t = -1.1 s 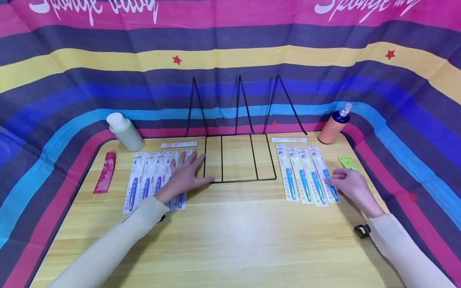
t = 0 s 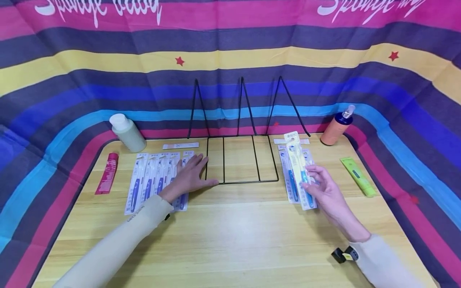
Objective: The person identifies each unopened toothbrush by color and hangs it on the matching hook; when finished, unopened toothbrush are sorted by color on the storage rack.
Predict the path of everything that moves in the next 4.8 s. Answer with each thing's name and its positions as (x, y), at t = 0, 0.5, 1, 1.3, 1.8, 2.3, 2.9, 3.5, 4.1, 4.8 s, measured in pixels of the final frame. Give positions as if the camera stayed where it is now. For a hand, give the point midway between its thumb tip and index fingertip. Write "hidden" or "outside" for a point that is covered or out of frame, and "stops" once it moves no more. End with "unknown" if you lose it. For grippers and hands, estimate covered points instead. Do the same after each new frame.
packaged blue toothbrush: (300, 170) (274, 154) (252, 150) (247, 134) (243, 108) stops
packaged blue toothbrush: (312, 165) (312, 165) (312, 165) (312, 165) (312, 165) (312, 165) (312, 165) (317, 179) (325, 176) (280, 154)
right hand: (305, 177) (278, 170) (256, 164) (249, 146) (247, 117) (262, 121) (314, 158) (318, 180) (322, 176) (282, 167)

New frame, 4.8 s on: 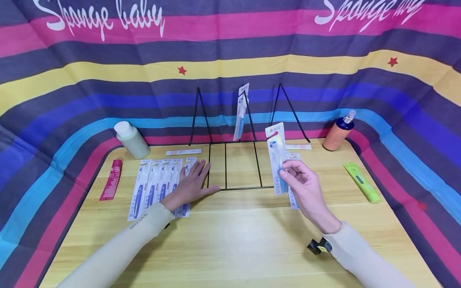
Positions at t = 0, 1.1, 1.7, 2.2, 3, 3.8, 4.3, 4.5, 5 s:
packaged blue toothbrush: (279, 158) (246, 129) (241, 121) stops
packaged blue toothbrush: (300, 176) (300, 176) (300, 176) (300, 176) (300, 184) (290, 183) (268, 160) (258, 161) (247, 134)
right hand: (283, 171) (250, 138) (266, 133) (302, 157) (309, 184) (296, 188) (275, 175) (265, 172) (252, 145)

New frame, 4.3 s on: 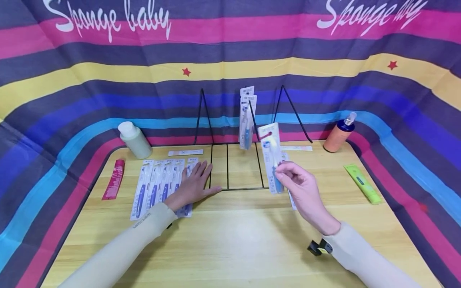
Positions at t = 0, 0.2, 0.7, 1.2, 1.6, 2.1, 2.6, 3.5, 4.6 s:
packaged blue toothbrush: (273, 158) (262, 159) (251, 134) (246, 127) stops
packaged blue toothbrush: (293, 201) (293, 201) (293, 201) (293, 201) (293, 201) (292, 182) (293, 186) (271, 157) (250, 135)
right hand: (277, 175) (268, 172) (254, 145) (265, 145) (288, 162) (295, 184) (296, 188) (273, 176) (255, 151)

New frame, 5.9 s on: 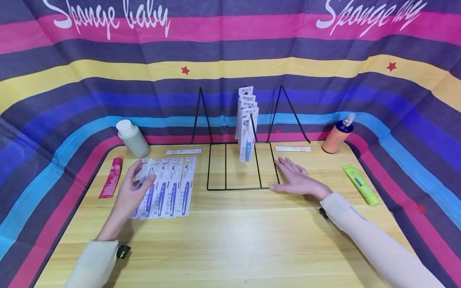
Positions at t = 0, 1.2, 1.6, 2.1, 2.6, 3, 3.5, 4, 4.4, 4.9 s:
packaged purple toothbrush: (143, 181) (138, 191) (136, 188) (143, 170) (163, 159) (184, 171) (195, 160) (198, 134) (201, 118) (202, 117)
left hand: (143, 167) (131, 186) (131, 183) (137, 169) (158, 168) (180, 182) (191, 170) (195, 142) (199, 131) (189, 134)

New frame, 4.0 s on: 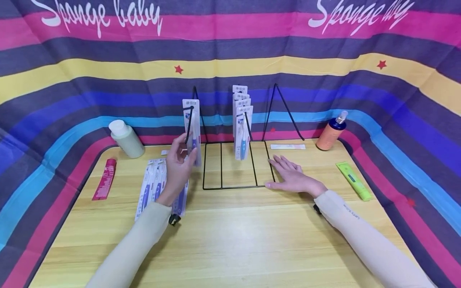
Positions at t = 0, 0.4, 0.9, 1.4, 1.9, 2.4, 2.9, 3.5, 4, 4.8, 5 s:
packaged purple toothbrush: (192, 133) (195, 117) stops
packaged purple toothbrush: (146, 190) (146, 190) (146, 190) (146, 190) (146, 190) (141, 191) (142, 187) (158, 175) (178, 170) (195, 140) (196, 131)
left hand: (189, 141) (193, 130) (183, 133) (156, 158) (140, 183) (141, 187) (142, 181) (154, 179) (176, 183) (190, 146) (192, 137)

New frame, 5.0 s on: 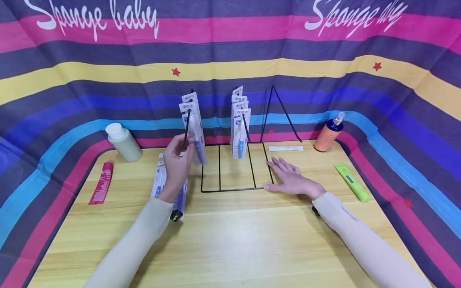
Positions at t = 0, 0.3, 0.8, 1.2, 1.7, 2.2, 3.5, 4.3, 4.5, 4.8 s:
packaged purple toothbrush: (158, 183) (158, 183) (158, 183) (158, 183) (158, 183) (150, 193) (175, 174) (189, 149) (191, 139) (192, 131)
left hand: (190, 139) (190, 133) (183, 137) (163, 153) (151, 179) (152, 186) (175, 185) (186, 159) (188, 149) (189, 141)

